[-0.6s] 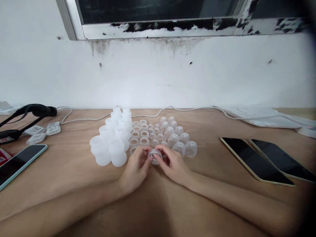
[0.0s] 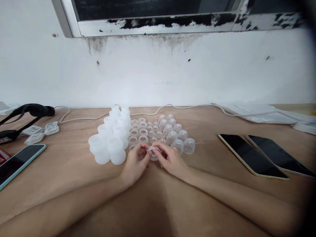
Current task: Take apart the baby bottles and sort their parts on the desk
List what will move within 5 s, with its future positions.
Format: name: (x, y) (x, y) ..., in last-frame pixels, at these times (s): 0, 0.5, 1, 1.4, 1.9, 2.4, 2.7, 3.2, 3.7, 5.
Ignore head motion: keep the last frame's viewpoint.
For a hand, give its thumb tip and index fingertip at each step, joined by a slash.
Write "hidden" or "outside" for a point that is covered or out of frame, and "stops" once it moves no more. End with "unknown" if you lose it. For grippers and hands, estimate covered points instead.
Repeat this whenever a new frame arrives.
left hand: (153, 153)/(150, 151) (152, 153)/(148, 153) (151, 150)/(147, 149) (154, 154)/(147, 151) (154, 155)/(147, 151) (153, 152)/(148, 151) (153, 152)/(148, 152) (152, 153)/(147, 153) (154, 155)/(148, 151) (139, 175)/(142, 153)
right hand: (154, 152)/(152, 150) (152, 155)/(150, 153) (153, 156)/(148, 147) (155, 155)/(149, 149) (154, 157)/(148, 149) (155, 154)/(149, 147) (155, 152)/(150, 149) (154, 153)/(151, 153) (155, 156)/(150, 149) (155, 150)/(151, 143)

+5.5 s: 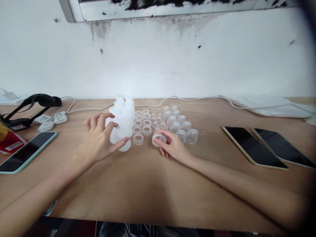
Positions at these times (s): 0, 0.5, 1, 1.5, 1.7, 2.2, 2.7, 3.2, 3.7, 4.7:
clear screw collar ring: (159, 140) (162, 132) (161, 130) (166, 127) (166, 133) (164, 136) (164, 134) (163, 133) (163, 133) (160, 125)
clear silicone nipple: (159, 140) (162, 131) (163, 129) (170, 125) (171, 132) (169, 135) (169, 132) (168, 131) (167, 128) (164, 121)
frosted baby bottle body: (123, 137) (150, 144) (150, 143) (149, 140) (145, 141) (148, 140) (148, 138) (148, 138) (150, 137) (146, 133)
left hand: (127, 137)/(118, 127) (156, 150)/(152, 135) (156, 150)/(151, 134) (152, 143)/(155, 133) (146, 135)/(153, 145) (151, 147)/(155, 131) (150, 146)/(152, 130) (150, 147)/(152, 128) (147, 145)/(154, 128) (150, 142)/(145, 129)
right hand: (156, 140)/(154, 135) (169, 127)/(159, 124) (168, 129)/(165, 125) (168, 136)/(163, 123) (170, 139)/(165, 126) (163, 135)/(163, 134) (167, 139)/(159, 126) (168, 138)/(159, 121) (160, 130)/(161, 135) (187, 123)/(183, 118)

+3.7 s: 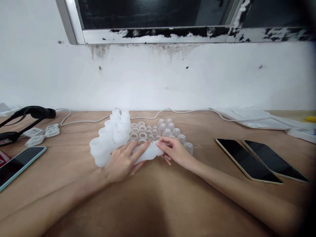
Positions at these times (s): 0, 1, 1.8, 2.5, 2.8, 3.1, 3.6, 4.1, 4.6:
clear screw collar ring: (159, 148) (155, 139) (150, 136) (153, 140) (153, 141) (157, 147) (159, 144) (202, 97) (195, 111)
clear silicone nipple: (162, 142) (160, 135) (154, 132) (157, 137) (158, 138) (163, 143) (165, 139) (213, 92) (196, 107)
frosted baby bottle body: (146, 152) (142, 148) (138, 150) (139, 152) (137, 153) (138, 157) (141, 160) (184, 109) (190, 121)
clear dome cap: (188, 148) (188, 148) (159, 132) (159, 136) (160, 138) (164, 143) (166, 137) (214, 90) (196, 108)
left hand: (143, 161)/(150, 143) (146, 158)/(141, 143) (140, 149)/(141, 150) (141, 151)/(141, 146) (143, 150)/(142, 150) (141, 151)/(145, 159) (140, 149)/(150, 160) (152, 168)/(150, 164) (152, 171)/(149, 166)
right hand: (155, 145)/(157, 149) (181, 138)/(177, 132) (166, 128)/(162, 124) (162, 136)/(159, 129) (162, 140)/(157, 133) (163, 149)/(156, 138) (163, 152)/(158, 131) (187, 115)/(191, 108) (186, 124)/(194, 117)

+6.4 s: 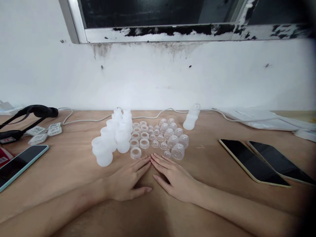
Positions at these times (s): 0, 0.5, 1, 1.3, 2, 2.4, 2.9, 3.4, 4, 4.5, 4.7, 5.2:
clear screw collar ring: (136, 153) (136, 153) (144, 159) (144, 157) (147, 148) (147, 148) (147, 147) (148, 149) (150, 152) (150, 154) (151, 155) (154, 153)
clear silicone nipple: (167, 155) (165, 156) (164, 157) (160, 163) (163, 154) (161, 154) (156, 145) (152, 148) (151, 150) (151, 154) (152, 157) (154, 155)
right hand: (156, 177)/(150, 159) (160, 172)/(152, 158) (172, 160)/(162, 154) (160, 165)/(154, 154) (162, 159)/(159, 153) (160, 157)/(158, 150) (156, 149)/(153, 140) (156, 151)/(149, 142) (152, 154)/(151, 142) (152, 153)/(150, 150) (154, 154)/(152, 152) (154, 152)/(154, 155)

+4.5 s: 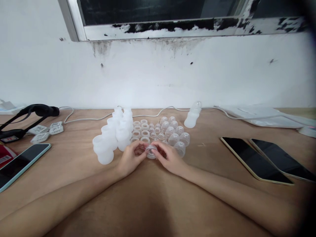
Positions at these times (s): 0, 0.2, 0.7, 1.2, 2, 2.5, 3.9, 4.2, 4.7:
clear screw collar ring: (151, 152) (152, 154) (155, 152) (154, 151) (152, 151) (152, 149) (160, 140) (162, 139) (162, 145)
clear silicone nipple: (152, 152) (152, 155) (155, 153) (154, 152) (152, 151) (152, 151) (160, 136) (164, 137) (165, 143)
frosted baby bottle body: (103, 149) (103, 149) (103, 149) (103, 149) (103, 149) (103, 149) (145, 147) (145, 147) (145, 154)
left hand: (149, 152)/(148, 147) (150, 154)/(149, 149) (152, 151)/(152, 147) (152, 153)/(151, 148) (152, 153)/(147, 147) (152, 151)/(147, 147) (150, 151)/(146, 142) (149, 154)/(143, 142) (149, 155)/(150, 151)
right hand: (153, 151)/(150, 148) (155, 152)/(152, 150) (155, 151)/(155, 153) (155, 150)/(153, 152) (154, 151)/(146, 143) (153, 149)/(148, 144) (161, 139)/(158, 134) (161, 142)/(163, 136) (160, 153)/(159, 138)

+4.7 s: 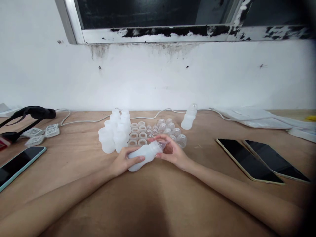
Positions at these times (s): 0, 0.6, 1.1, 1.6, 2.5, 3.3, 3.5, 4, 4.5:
clear screw collar ring: (159, 147) (160, 148) (157, 148) (156, 149) (156, 150) (149, 140) (147, 138) (147, 138) (149, 140)
clear silicone nipple: (162, 145) (165, 144) (163, 146) (161, 146) (161, 148) (153, 136) (150, 134) (150, 134) (153, 136)
frosted baby bottle body: (142, 157) (140, 157) (138, 156) (140, 157) (141, 156) (138, 151) stops
clear dome cap: hidden hidden hidden hidden hidden (170, 155) (159, 158) (162, 143) (162, 141)
left hand: (146, 157)/(147, 153) (142, 149)/(148, 159) (140, 145)/(149, 158) (144, 154)/(147, 157) (146, 162)/(146, 147) (142, 150)/(141, 146) stops
right hand: (156, 155)/(156, 141) (161, 158)/(157, 143) (157, 157)/(152, 142) (159, 156)/(151, 144) (153, 152)/(154, 149) (170, 157)/(169, 150) (157, 162)/(157, 156) (167, 138)/(163, 138) (168, 137)/(163, 136)

